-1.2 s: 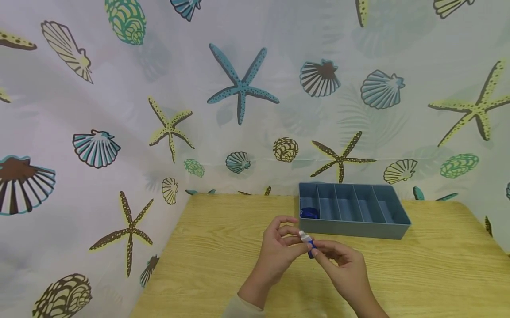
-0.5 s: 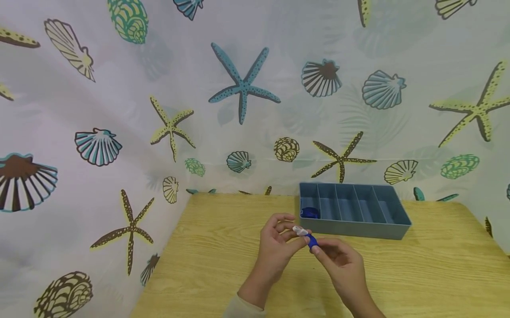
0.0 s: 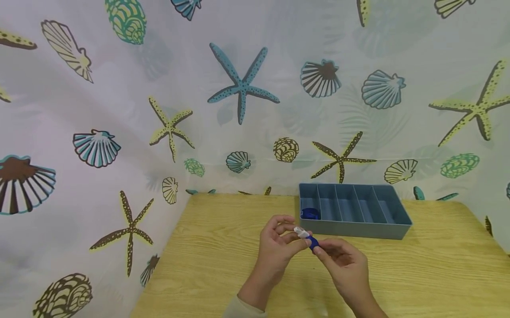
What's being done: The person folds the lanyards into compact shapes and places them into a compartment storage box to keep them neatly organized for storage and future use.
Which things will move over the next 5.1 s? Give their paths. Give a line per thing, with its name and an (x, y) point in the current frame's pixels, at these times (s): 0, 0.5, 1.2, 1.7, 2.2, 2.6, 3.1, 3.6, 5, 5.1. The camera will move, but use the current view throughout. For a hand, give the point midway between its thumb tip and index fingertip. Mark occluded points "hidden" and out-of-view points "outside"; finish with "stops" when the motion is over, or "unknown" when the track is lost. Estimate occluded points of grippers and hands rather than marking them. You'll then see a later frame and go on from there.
left hand: (302, 228) (302, 224) (301, 226) (304, 228) (309, 231) (314, 239) stops

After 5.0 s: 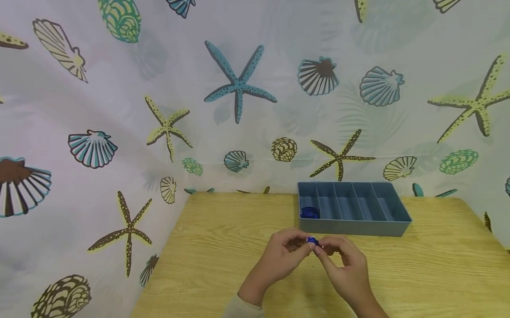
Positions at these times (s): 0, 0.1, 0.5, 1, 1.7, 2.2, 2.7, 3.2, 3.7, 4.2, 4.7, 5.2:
blue lanyard with white clip: (313, 241) (313, 242) (312, 242) (315, 251) (327, 246) (329, 244) (326, 232) (334, 208) (325, 203) (325, 203) (326, 207) hidden
left hand: (314, 239) (313, 240) (313, 241) (314, 245) (314, 228) (309, 218) stops
right hand: (315, 244) (316, 244) (313, 242) (313, 249) (324, 243) (326, 240) (323, 228) (331, 210) (325, 204) stops

